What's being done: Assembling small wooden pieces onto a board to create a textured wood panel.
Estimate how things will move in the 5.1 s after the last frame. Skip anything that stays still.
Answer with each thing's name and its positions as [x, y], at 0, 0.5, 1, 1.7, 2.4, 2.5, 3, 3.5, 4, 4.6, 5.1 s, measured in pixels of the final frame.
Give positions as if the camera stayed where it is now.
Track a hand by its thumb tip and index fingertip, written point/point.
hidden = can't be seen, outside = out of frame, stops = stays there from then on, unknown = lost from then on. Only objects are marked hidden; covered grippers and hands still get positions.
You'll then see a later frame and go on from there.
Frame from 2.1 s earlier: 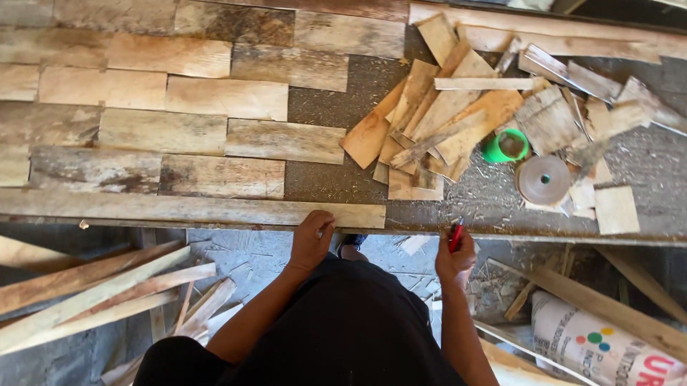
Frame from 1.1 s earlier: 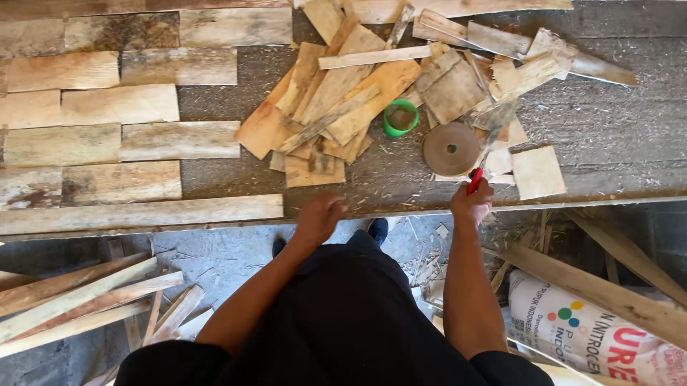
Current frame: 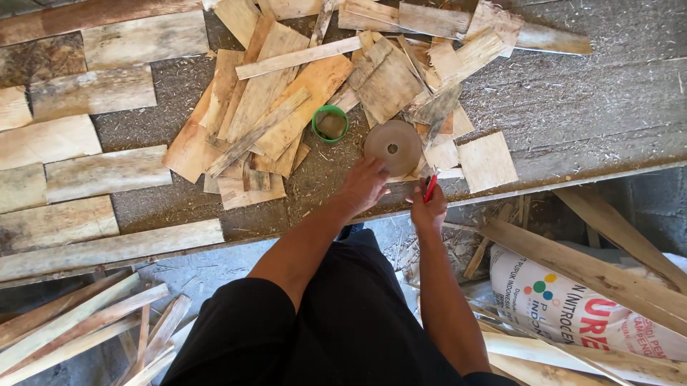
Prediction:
red utility knife: [430, 188] [433, 168] [435, 150] [371, 186] [379, 182] [378, 181] [376, 178] [372, 180] [383, 184] [347, 174] [343, 166]
strip of brown paper tape: hidden hidden hidden hidden hidden hidden hidden hidden [332, 195] [322, 189] [317, 187]
left hand: [388, 193]/[385, 176] [375, 187]/[379, 180] [376, 193]/[371, 190] [373, 162]/[371, 161] [359, 169]/[360, 158] [361, 163]/[364, 161] [356, 172]/[366, 157] [351, 171]/[362, 156] [335, 192]/[327, 175] [326, 185]/[317, 176] [323, 186]/[325, 179]
right hand: [417, 186]/[422, 180] [419, 168]/[423, 165] [420, 150]/[424, 146] [352, 190]/[359, 178] [379, 193]/[382, 179] [378, 190]/[380, 178] [378, 186]/[381, 177] [384, 188]/[384, 185] [379, 191]/[384, 185] [330, 184]/[338, 176] [331, 171]/[337, 163]

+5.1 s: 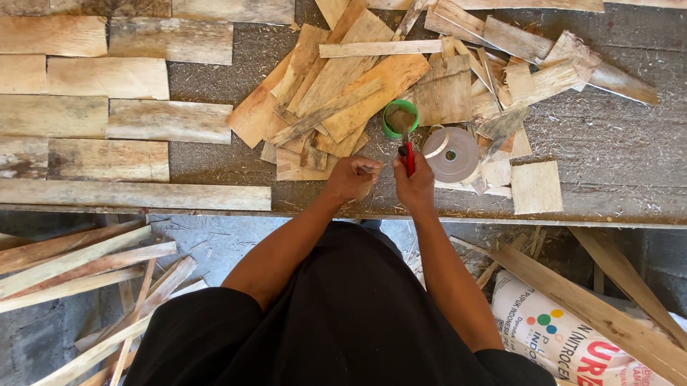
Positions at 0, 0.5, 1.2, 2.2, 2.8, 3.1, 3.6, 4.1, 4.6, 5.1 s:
red utility knife: [408, 158] [396, 185] [389, 180] [391, 181] [409, 187] [414, 188] [416, 183] [404, 183] [397, 181] [395, 180]
left hand: [377, 176]/[379, 169] [372, 169]/[376, 160] [370, 170]/[377, 161] [373, 164]/[383, 157] [372, 162]/[379, 152] [374, 161]/[376, 158] [375, 167]/[378, 153] [376, 169]/[380, 156] stops
right hand: [396, 161]/[402, 154] [399, 192]/[397, 179] [393, 188]/[395, 183] [401, 191]/[400, 189] [413, 196]/[415, 194] [418, 195]/[419, 192] [417, 192]/[418, 181] [407, 189]/[407, 177] [402, 189]/[402, 177] [399, 188]/[398, 177]

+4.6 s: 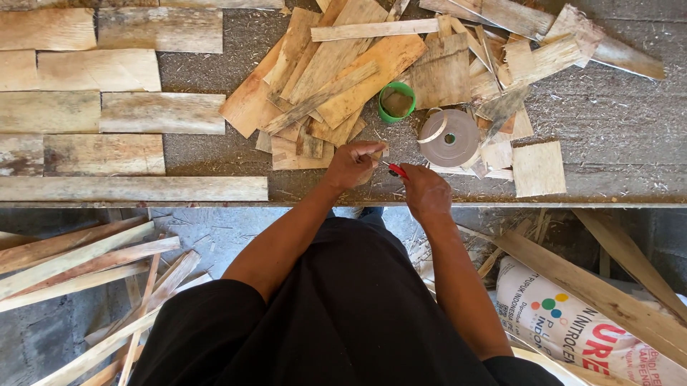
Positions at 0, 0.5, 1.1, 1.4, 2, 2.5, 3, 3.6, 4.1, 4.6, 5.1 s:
red utility knife: [397, 170] [394, 170] [390, 166] [389, 164] [415, 178] [414, 175] [405, 173] [397, 168] [391, 166] [406, 172] [410, 171]
right hand: [402, 179]/[402, 167] [399, 178]/[398, 167] [398, 174]/[399, 171] [402, 174]/[400, 172] [420, 187]/[423, 186] [416, 183]/[418, 177] [407, 181]/[408, 168] [401, 175]/[402, 168] [404, 175]/[402, 171] [412, 181]/[415, 179] [415, 180]/[418, 176]

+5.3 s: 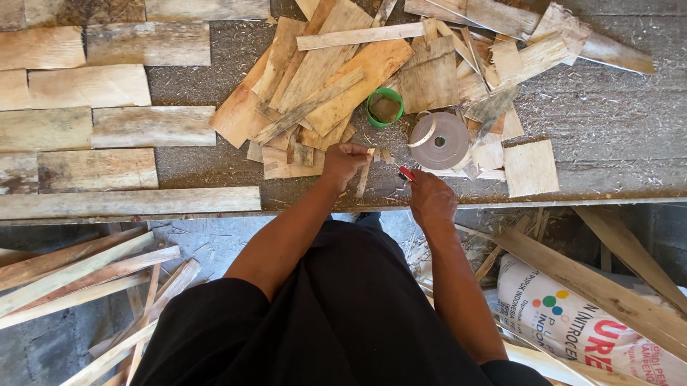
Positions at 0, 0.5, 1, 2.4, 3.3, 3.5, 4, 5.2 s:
red utility knife: [407, 174] [396, 173] [389, 171] [403, 177] [399, 174] [395, 173] [390, 171] [397, 172]
strip of brown paper tape: [365, 172] [367, 161] [366, 165] [369, 155] [358, 158] [363, 160] [367, 164] [368, 157]
left hand: [370, 159]/[368, 153] [370, 156]/[370, 151] [373, 163]/[377, 150] [373, 159]/[370, 136] [362, 152]/[359, 147] [364, 158]/[367, 151] [371, 164]/[377, 147] [371, 158]/[372, 147]
right hand: [411, 182]/[412, 174] [401, 181]/[402, 172] [395, 177]/[395, 169] [409, 186]/[412, 182] [403, 183]/[405, 176] [400, 183]/[400, 173] [397, 178]/[396, 169] [409, 182]/[406, 178]

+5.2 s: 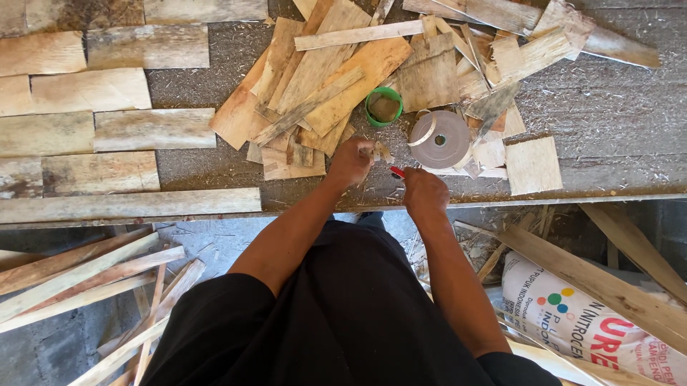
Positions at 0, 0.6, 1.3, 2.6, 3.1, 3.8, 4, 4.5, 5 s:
red utility knife: [397, 173] [400, 172] [398, 170] [409, 171] [399, 174] [392, 170] [397, 172] [409, 172] [448, 166]
left hand: [371, 158]/[373, 147] [372, 160]/[368, 153] [365, 152]/[363, 148] [377, 167]/[380, 154] [375, 169]/[382, 155] [379, 169]/[387, 152] [375, 165]/[381, 150] [371, 162]/[371, 146] [368, 173]/[363, 149]
right hand: [409, 182]/[407, 178] [407, 181]/[409, 176] [401, 181]/[403, 173] [407, 177]/[407, 164] [403, 182]/[404, 173] [407, 180]/[404, 176] [410, 184]/[409, 179] [414, 182]/[418, 177] [446, 171]/[453, 164]

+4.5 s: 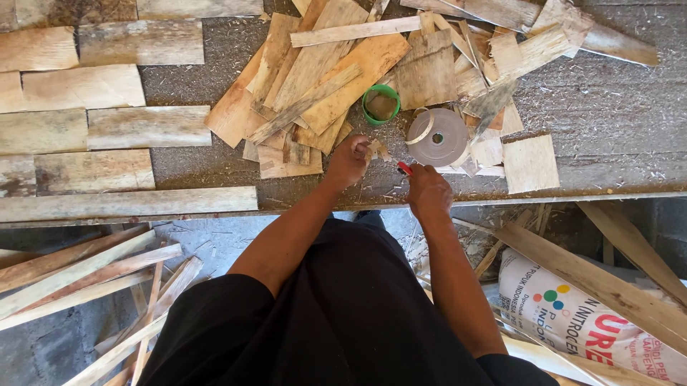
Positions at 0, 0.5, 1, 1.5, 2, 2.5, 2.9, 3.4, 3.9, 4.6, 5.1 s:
red utility knife: [405, 168] [444, 162] [510, 152] [511, 152] [510, 165] stops
strip of brown paper tape: [367, 154] [360, 161] [364, 173] [375, 171] [394, 166] hidden hidden hidden hidden hidden hidden
bunch of small brown tape pieces: [380, 150] [380, 150] [380, 150] [380, 150] [380, 150] [380, 150] [382, 155] [373, 154] [343, 154] [337, 149] [363, 135]
left hand: [367, 159]/[367, 142] [364, 169]/[359, 145] [364, 170]/[364, 166] [372, 167]/[369, 165] [390, 160]/[392, 154] [376, 168]/[375, 167] [349, 171]/[352, 164] [326, 171]/[323, 168] [339, 159]/[339, 149] [329, 144]/[332, 138] [360, 132]/[362, 121]
right hand: [409, 178]/[413, 173] [441, 167]/[448, 159] [498, 160]/[522, 152] [499, 161]/[531, 152] [400, 169]/[396, 165] [397, 174]/[397, 175] [393, 165]/[393, 155] [371, 149]/[373, 144] [358, 151]/[356, 153] [353, 150]/[353, 146] [372, 138]/[374, 137]

